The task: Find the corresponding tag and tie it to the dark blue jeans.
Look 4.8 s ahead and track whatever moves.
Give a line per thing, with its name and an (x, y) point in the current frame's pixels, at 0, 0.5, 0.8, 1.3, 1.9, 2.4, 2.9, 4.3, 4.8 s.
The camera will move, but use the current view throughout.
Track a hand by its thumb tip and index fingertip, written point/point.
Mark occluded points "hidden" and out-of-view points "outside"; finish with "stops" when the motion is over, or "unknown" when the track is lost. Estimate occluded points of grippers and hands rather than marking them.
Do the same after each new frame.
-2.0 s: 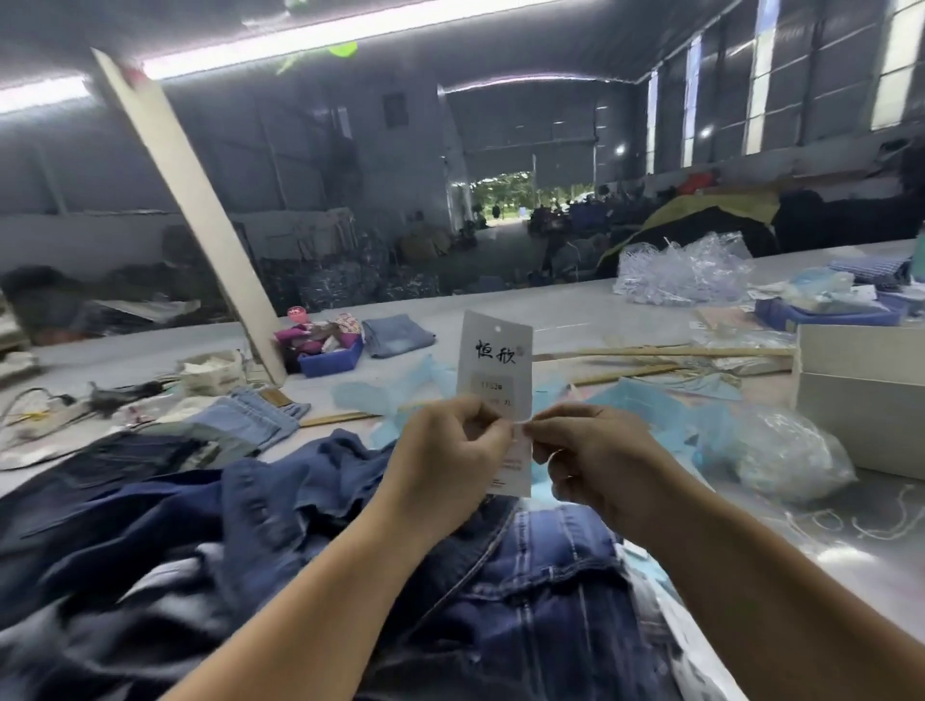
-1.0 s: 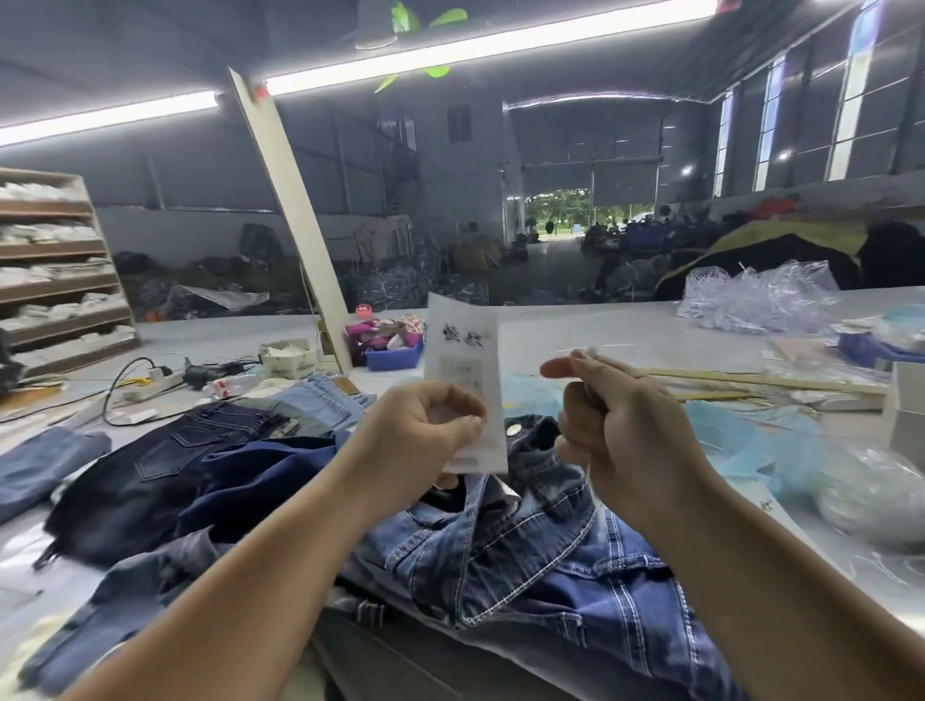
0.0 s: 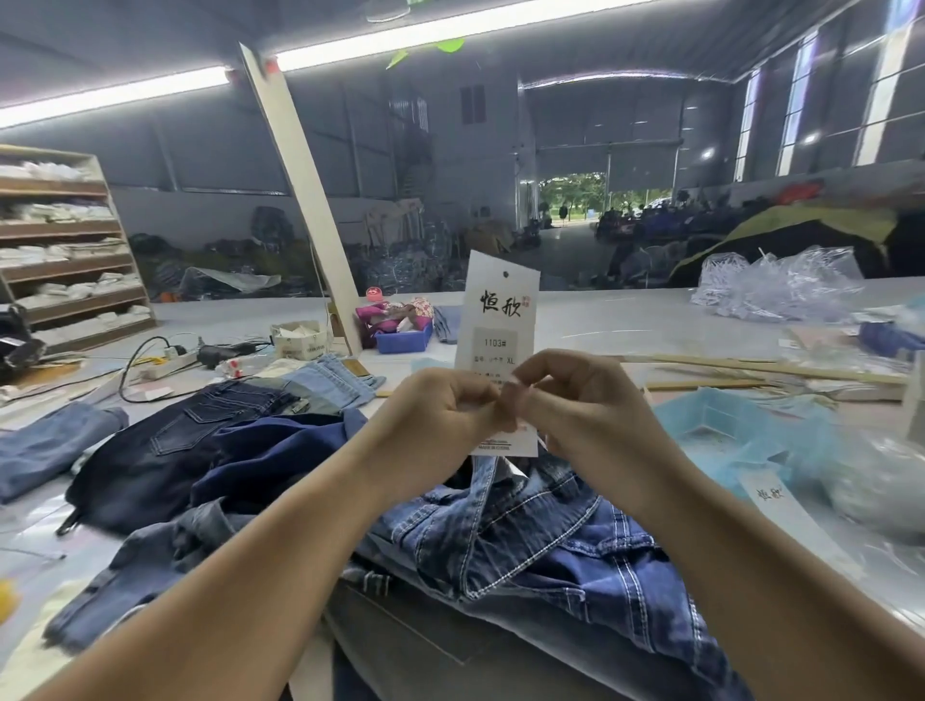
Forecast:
white paper hang tag with string: (499, 356) (485, 363) (518, 403) (532, 451) (530, 479) (584, 544) (601, 587) (637, 612) (634, 612)
dark blue jeans: (513, 528) (513, 528) (513, 528) (513, 528) (513, 528) (513, 528) (513, 528) (487, 543) (493, 539)
left hand: (521, 401)/(529, 424) (506, 406)/(518, 426) (525, 489)/(551, 420) (538, 532)/(568, 499) (506, 401)/(490, 357) (552, 428)/(565, 425) (556, 458)/(560, 439) (531, 503)/(488, 483) (486, 474)/(526, 441)
right hand: (507, 391)/(511, 408) (501, 411)/(505, 431) (527, 378)/(516, 386) (551, 424)/(532, 422) (539, 435)/(541, 425) (564, 423)/(558, 396) (548, 461)/(546, 430) (535, 510)/(536, 517) (541, 510)/(540, 513)

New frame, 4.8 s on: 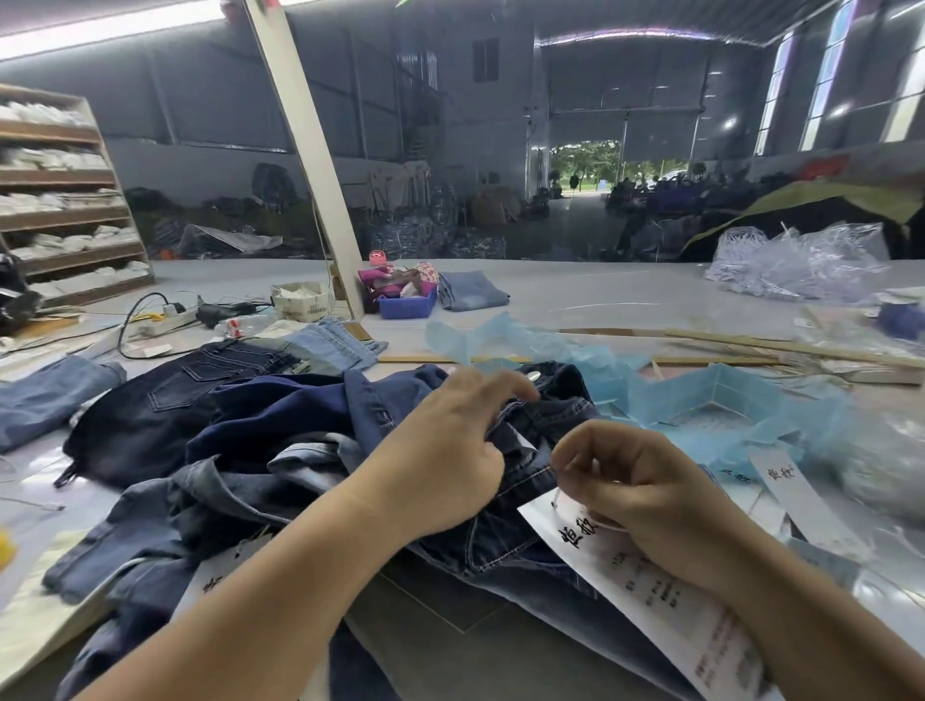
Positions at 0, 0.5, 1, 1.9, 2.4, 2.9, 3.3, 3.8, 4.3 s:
white paper hang tag with string: (650, 590) (658, 618) (645, 606) (577, 613) (562, 608) (553, 645) (550, 618) (563, 618) (554, 589)
dark blue jeans: (503, 509) (505, 501) (501, 533) (464, 539) (500, 511) (502, 499) (525, 482) (488, 483) (478, 474)
left hand: (496, 441)/(541, 408) (571, 500)/(566, 503) (560, 494)/(568, 499) (489, 475)/(496, 480) (478, 556)/(501, 522) (504, 442)/(499, 414) (523, 424)/(505, 407) (520, 396)/(524, 409) (497, 394)/(518, 388)
right hand: (553, 480)/(553, 484) (560, 525)/(548, 521) (551, 503)/(555, 494) (514, 455)/(511, 469) (564, 432)/(563, 459) (540, 445)/(542, 460) (543, 421)/(543, 444) (515, 424)/(518, 442) (514, 401)/(536, 438)

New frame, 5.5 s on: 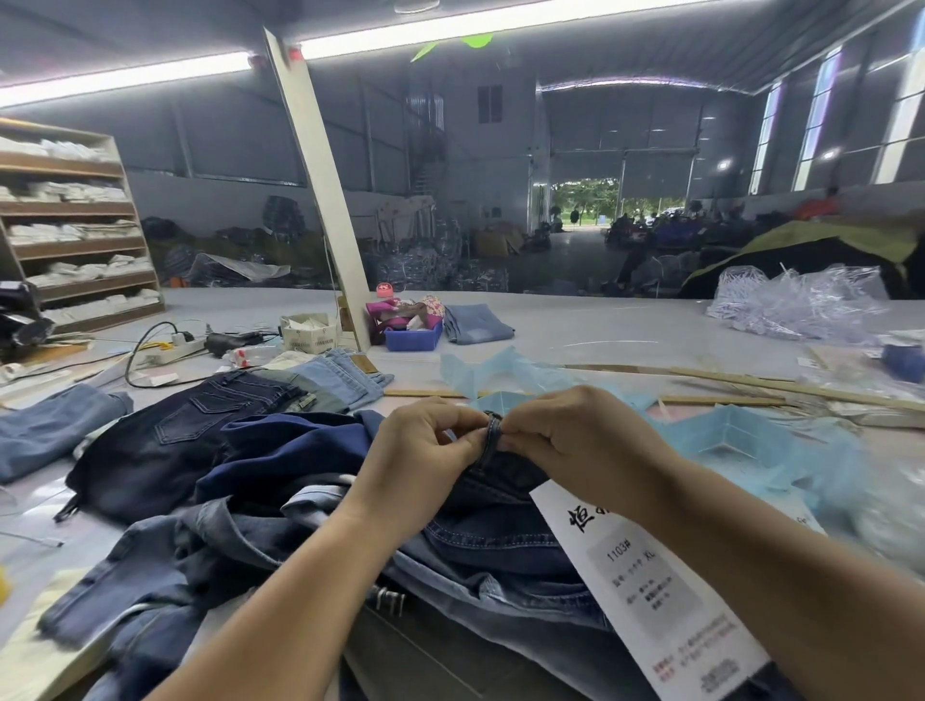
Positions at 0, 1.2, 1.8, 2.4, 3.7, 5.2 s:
white paper hang tag with string: (646, 590) (675, 628) (683, 647) (679, 634) (677, 580) (650, 569)
dark blue jeans: (491, 513) (552, 557) (521, 458) (532, 469) (563, 561) (563, 561)
left hand: (492, 428)/(507, 432) (525, 475)/(522, 484) (560, 538)/(567, 526) (558, 543)/(580, 534) (571, 413)/(604, 411) (575, 459)/(585, 481)
right hand: (493, 432)/(498, 437) (533, 459)/(559, 475) (549, 483)/(559, 498) (600, 479)/(607, 489) (616, 419)/(596, 414) (575, 465)/(583, 424)

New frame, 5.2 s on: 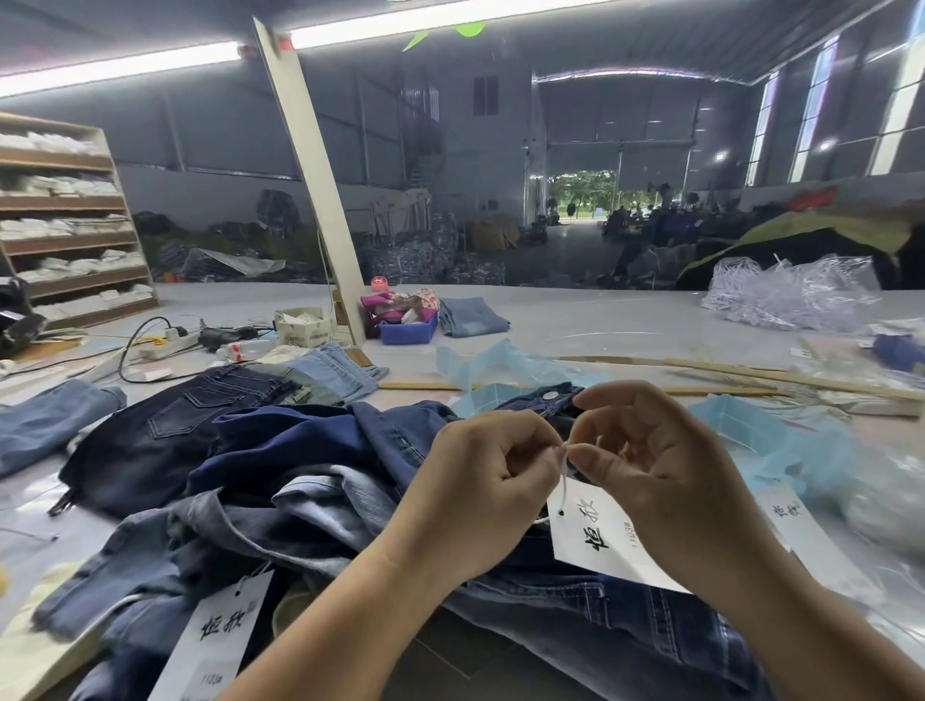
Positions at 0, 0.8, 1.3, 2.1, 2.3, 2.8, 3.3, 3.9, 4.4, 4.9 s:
white paper hang tag with string: (629, 549) (632, 558) (637, 567) (611, 597) (592, 587) (694, 553) stops
dark blue jeans: (535, 556) (535, 556) (535, 556) (508, 474) (484, 500) (443, 474) (486, 477) (453, 486) (484, 489) (491, 488)
left hand: (561, 446)/(570, 466) (559, 480)/(562, 504) (576, 493)/(577, 492) (526, 514)/(526, 509) (453, 530)/(487, 485) (345, 450)/(390, 418) (338, 454)/(354, 437) (370, 476)/(363, 455) (428, 448)/(441, 440) (437, 484)/(446, 444)
right hand: (561, 451)/(568, 410) (569, 478)/(568, 434) (564, 502)/(583, 464) (547, 533)/(546, 536) (525, 494)/(524, 505) (473, 525)/(473, 498) (605, 499)/(593, 499) (512, 493)/(513, 511) (523, 506)/(512, 504) (527, 549)/(524, 531)

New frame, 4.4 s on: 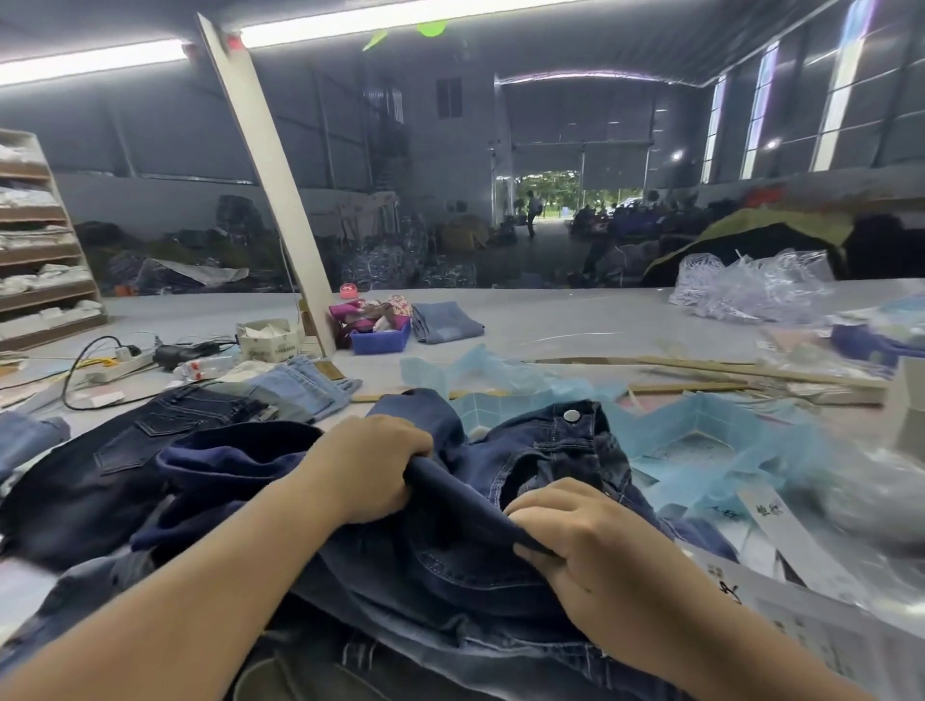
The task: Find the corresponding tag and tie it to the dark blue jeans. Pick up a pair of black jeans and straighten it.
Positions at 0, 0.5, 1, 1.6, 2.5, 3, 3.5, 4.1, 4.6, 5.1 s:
dark blue jeans: (470, 528) (477, 526) (476, 495) (431, 545) (340, 471) (718, 662) stops
black jeans: (104, 470) (104, 470) (104, 470) (104, 470) (117, 466) (199, 370) (414, 385) (528, 467) (583, 468) (513, 473)
left hand: (406, 476)/(420, 467) (417, 519)/(425, 472) (464, 520)/(450, 455) (433, 466)/(407, 463) (167, 452)/(153, 451) (165, 368)/(175, 355) (417, 318)/(424, 280) (466, 517)/(496, 480) (741, 485)/(602, 505) (658, 430)/(646, 478)
right hand: (512, 542)/(500, 539) (519, 589)/(513, 565) (487, 549)/(516, 565) (415, 498)/(435, 463) (244, 476)/(253, 483) (251, 335)/(293, 353) (565, 288)/(533, 308) (657, 389)/(664, 377) (692, 485)/(670, 454) (670, 526)/(596, 427)

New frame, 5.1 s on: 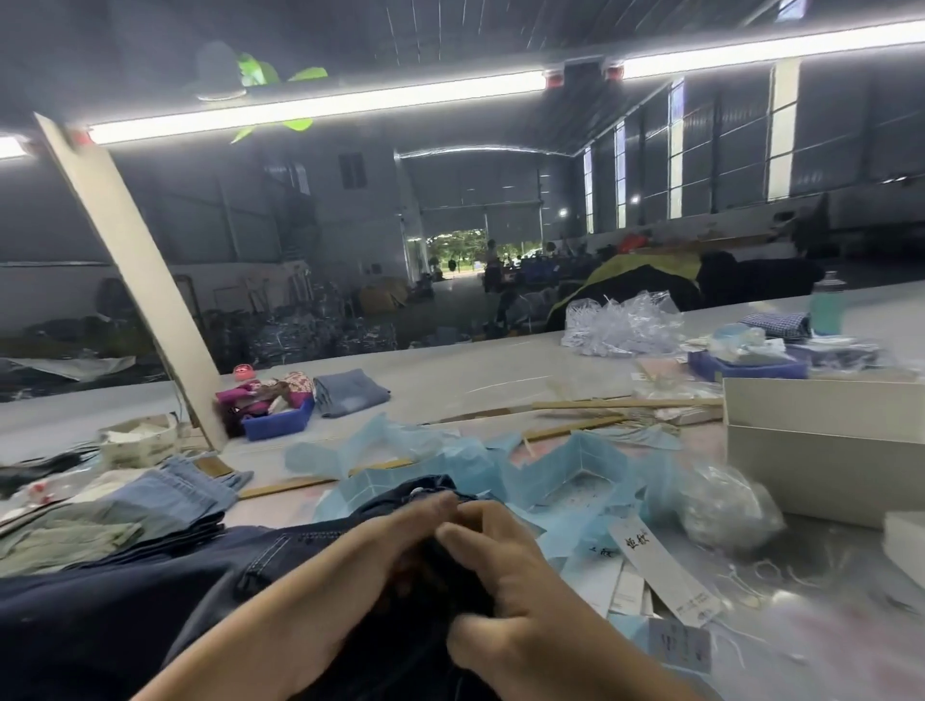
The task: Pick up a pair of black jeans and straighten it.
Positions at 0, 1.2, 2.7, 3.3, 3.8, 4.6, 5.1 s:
black jeans: (275, 600) (285, 697) (186, 694) (234, 657) (236, 700) (270, 685) (350, 590)
left hand: (475, 503)/(472, 552) (346, 517)/(368, 525) (251, 553)/(281, 547) (269, 567)/(312, 525) (277, 562)/(303, 557) (404, 419)/(424, 396) (462, 513)/(490, 502)
right hand: (448, 616)/(391, 520) (454, 678)/(468, 608) (401, 492)/(391, 507) (457, 629)/(426, 619) (493, 610)/(460, 549) (496, 653)/(457, 555) (504, 652)/(465, 561)

